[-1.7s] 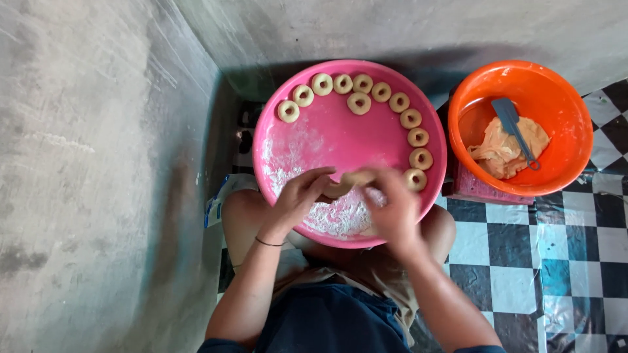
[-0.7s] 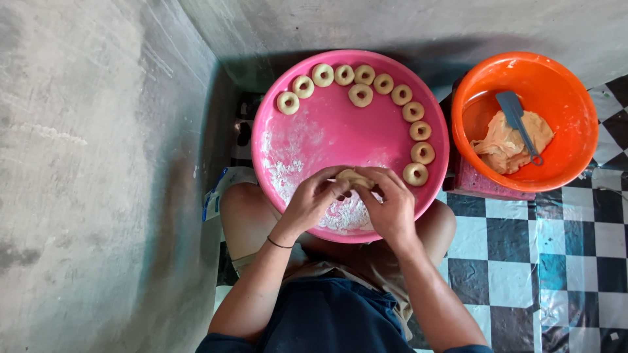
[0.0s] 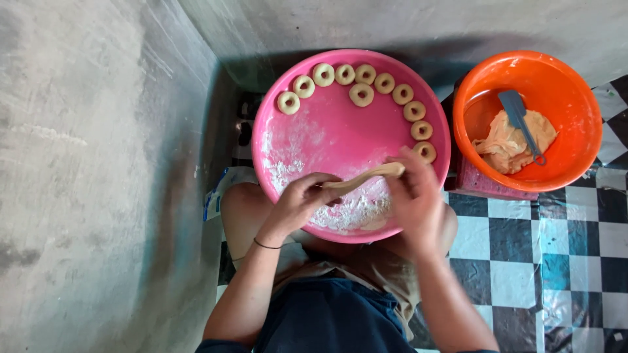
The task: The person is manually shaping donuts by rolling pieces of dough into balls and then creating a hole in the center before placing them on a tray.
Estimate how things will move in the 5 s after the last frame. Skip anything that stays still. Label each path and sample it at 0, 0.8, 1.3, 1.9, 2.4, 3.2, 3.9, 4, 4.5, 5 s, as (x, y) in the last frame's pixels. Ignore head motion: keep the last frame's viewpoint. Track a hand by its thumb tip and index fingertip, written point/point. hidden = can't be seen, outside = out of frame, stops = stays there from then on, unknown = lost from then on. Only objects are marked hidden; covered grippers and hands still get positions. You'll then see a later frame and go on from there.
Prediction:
small piece of dough: (363, 176) (336, 196) (330, 213) (339, 205) (328, 203) (355, 120) (354, 120) (352, 122) (350, 128) (353, 130)
left hand: (336, 192)/(341, 174) (324, 155)/(355, 149) (302, 155)/(350, 131) (325, 158)/(372, 151) (291, 157)/(332, 139) (313, 178)/(329, 173) (334, 130)/(327, 111) (334, 135)/(327, 114) (331, 134)/(326, 116) (328, 134)/(327, 116)
right hand: (381, 178)/(386, 163) (338, 187)/(349, 147) (302, 249)/(333, 178) (317, 209)/(339, 160) (320, 210)/(321, 182) (345, 142)/(353, 115) (344, 139)/(346, 117) (350, 138)/(353, 120) (343, 133)/(355, 112) (351, 146)/(359, 121)

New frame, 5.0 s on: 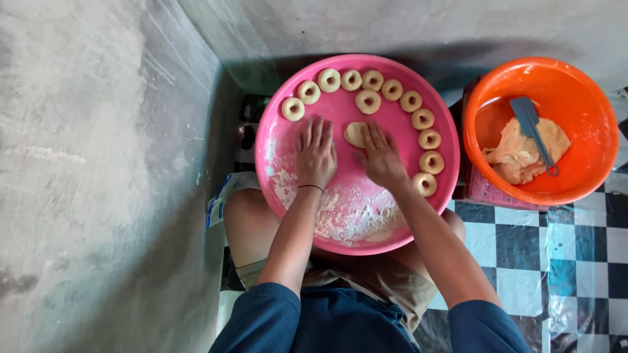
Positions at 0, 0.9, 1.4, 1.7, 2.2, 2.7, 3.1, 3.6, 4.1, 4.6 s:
right hand: (355, 152)/(364, 127) (345, 153)/(353, 123) (355, 151)/(363, 127) (354, 139)/(353, 126) (375, 134)/(379, 116) (347, 143)/(352, 116) (384, 138)/(380, 125) (366, 148)/(367, 132) (361, 145)/(359, 138) (351, 154)/(356, 134)

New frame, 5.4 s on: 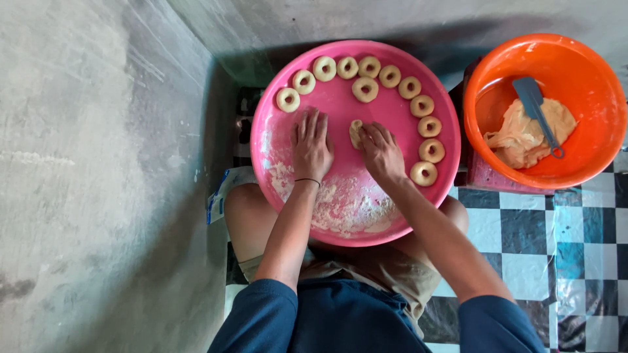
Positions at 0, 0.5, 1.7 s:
small piece of dough: (359, 134) (356, 137) (352, 147)
right hand: (361, 143)/(361, 132) (352, 142)/(350, 134) (353, 152)/(346, 138)

